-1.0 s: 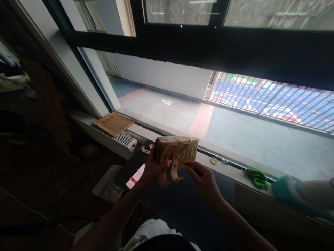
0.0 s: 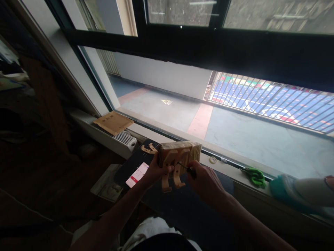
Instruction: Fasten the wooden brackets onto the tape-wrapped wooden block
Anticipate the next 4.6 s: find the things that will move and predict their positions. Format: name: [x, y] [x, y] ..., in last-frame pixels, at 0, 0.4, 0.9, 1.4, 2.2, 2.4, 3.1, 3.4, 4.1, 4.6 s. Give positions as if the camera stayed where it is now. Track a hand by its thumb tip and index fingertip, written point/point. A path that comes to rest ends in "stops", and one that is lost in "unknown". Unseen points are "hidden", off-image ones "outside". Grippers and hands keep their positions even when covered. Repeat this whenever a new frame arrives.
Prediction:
tape-wrapped wooden block with brackets: [179, 158] [179, 159] [179, 162] [180, 164] [183, 167] [183, 168] [181, 169] [179, 167] [177, 170] [178, 172]
black-handled screwdriver: [189, 170] [189, 173] [191, 175] [194, 177] [197, 175] [194, 175] [189, 174] [190, 175] [188, 181] [186, 180]
left hand: [173, 167]/[167, 152] [174, 166]/[167, 153] [174, 170]/[167, 156] [176, 172]/[170, 159] unknown
right hand: [189, 174]/[186, 169] [189, 178]/[182, 170] [192, 181]/[187, 171] [189, 177]/[185, 175] [198, 177]/[193, 173] [195, 178]/[190, 175] [195, 182]/[187, 174] [191, 177]/[186, 173] [188, 182]/[183, 178] [193, 186]/[184, 177]

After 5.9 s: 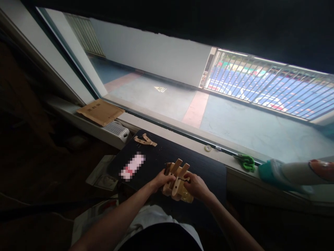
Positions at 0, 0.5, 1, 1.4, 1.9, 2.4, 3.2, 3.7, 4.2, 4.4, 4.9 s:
black-handled screwdriver: [185, 179] [188, 180] [181, 180] [181, 178] [177, 175] stops
left hand: [176, 178]/[174, 172] [166, 163]/[166, 163] [167, 187]/[166, 181] [168, 183]/[170, 178] stops
right hand: [187, 181]/[183, 178] [188, 181]/[185, 180] [182, 180]/[180, 181] [181, 180]/[181, 181] [177, 181]/[179, 177] [176, 183]/[178, 178] [178, 182]/[180, 178] [177, 180]/[180, 178] [176, 181]/[178, 178] [179, 178]/[182, 177] [177, 182]/[179, 178]

